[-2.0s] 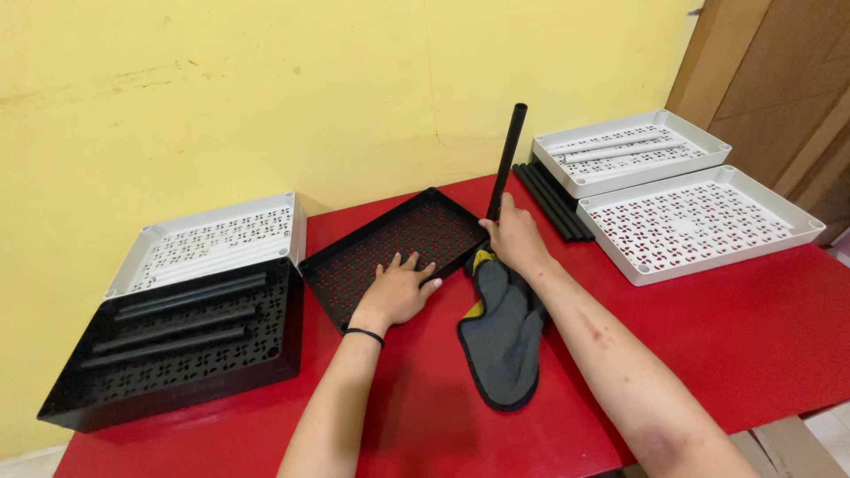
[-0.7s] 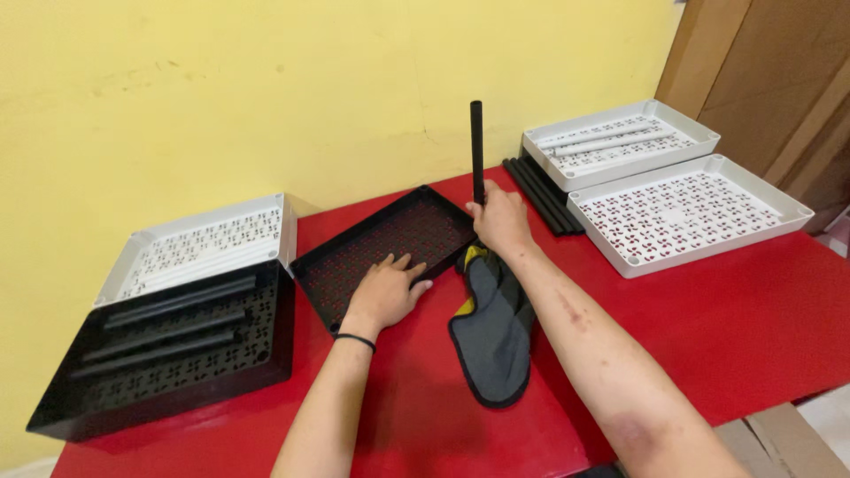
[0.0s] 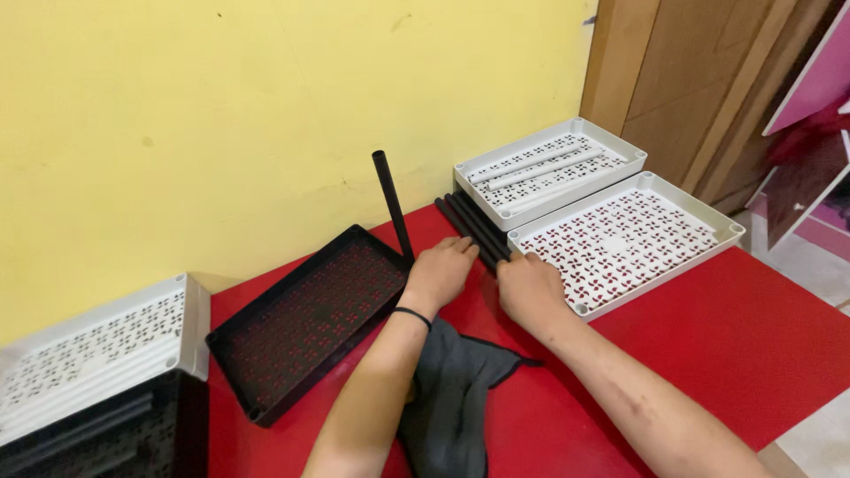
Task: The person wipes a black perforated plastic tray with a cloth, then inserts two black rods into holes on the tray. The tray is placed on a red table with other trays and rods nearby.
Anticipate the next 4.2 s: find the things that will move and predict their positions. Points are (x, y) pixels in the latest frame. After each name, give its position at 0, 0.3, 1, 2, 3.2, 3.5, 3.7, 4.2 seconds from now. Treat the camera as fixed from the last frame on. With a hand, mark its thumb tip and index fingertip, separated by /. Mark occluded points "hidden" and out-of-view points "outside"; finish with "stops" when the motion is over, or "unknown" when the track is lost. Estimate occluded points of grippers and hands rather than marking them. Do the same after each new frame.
black rod: (464, 231) (469, 234) (484, 223) (239, 328) (212, 357) hidden hidden hidden
left hand: (461, 261)/(472, 249) (468, 270)/(481, 244) (476, 290)/(478, 265) (149, 374)/(117, 323) (71, 292)/(143, 300) (58, 294)/(123, 315) (73, 285)/(130, 309) (86, 285)/(130, 311)
right hand: (502, 280)/(509, 279) (506, 283)/(511, 276) (473, 315)/(477, 298) (231, 417)/(222, 392) (207, 403)/(228, 381) (253, 422)/(265, 364) (261, 414)/(268, 370) (261, 423)/(273, 376)

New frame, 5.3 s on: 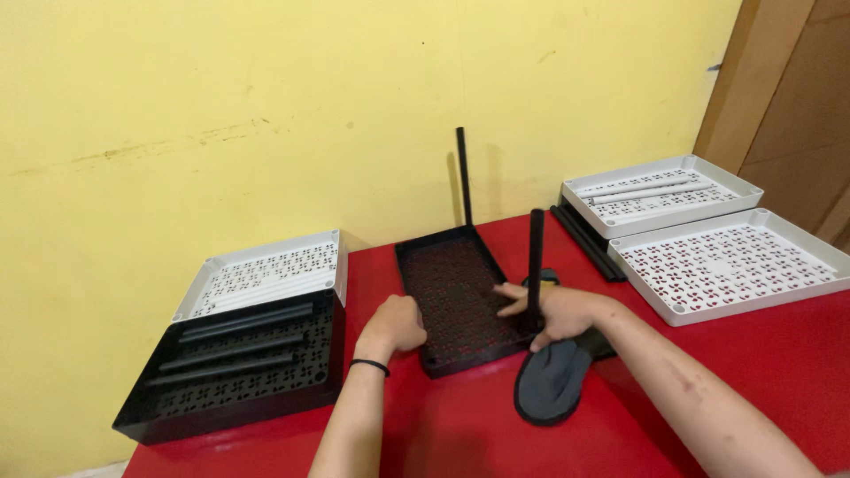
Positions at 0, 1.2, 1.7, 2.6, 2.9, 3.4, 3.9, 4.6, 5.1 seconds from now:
black perforated tray: (458, 299) (433, 262) (427, 254) (465, 252) (465, 252) (465, 252) (476, 257) (475, 255) (473, 249)
black rod: (465, 177) (513, 163) stops
black rod: (535, 263) (376, 188) stops
black rod: (580, 243) (580, 243) (545, 222) (564, 197) (557, 214) (553, 190) (559, 200) stops
black rod: (590, 242) (590, 242) (590, 242) (590, 242) (590, 242) (590, 242) (607, 236) (596, 156) (407, 229)
gray and yellow cloth: (558, 361) (599, 320) stops
left hand: (420, 333)/(418, 331) (523, 249)/(516, 246) (534, 233)/(537, 226) (577, 134)/(580, 146) (559, 139)/(562, 171) (558, 154)/(547, 159) (518, 259)/(497, 262) (495, 267)/(488, 252) (389, 224)/(371, 203)
right hand: (539, 351)/(498, 312) (560, 261)/(564, 261) (556, 274)/(558, 261) (546, 247)/(551, 231) (543, 250)/(551, 235) (548, 252)/(562, 249) (597, 270)/(605, 273) (598, 224)/(617, 218) (409, 273)/(417, 265)

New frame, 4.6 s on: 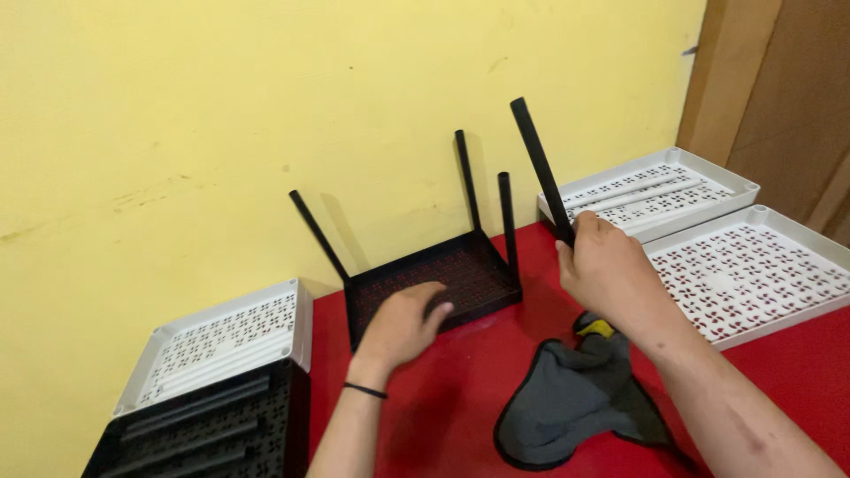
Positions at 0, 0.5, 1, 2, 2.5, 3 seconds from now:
black rod: (545, 177) (336, 280) (321, 290) hidden hidden (286, 285)
left hand: (451, 305)/(444, 284) (311, 279)/(294, 252) (311, 284)/(291, 259) (301, 228)/(316, 246) (306, 234)/(320, 247) (309, 243)/(305, 242)
right hand: (562, 246)/(584, 237) (359, 316)/(370, 305) (353, 327)/(359, 306) (424, 338)/(450, 302) (424, 334)/(450, 303) (427, 337)/(447, 314)

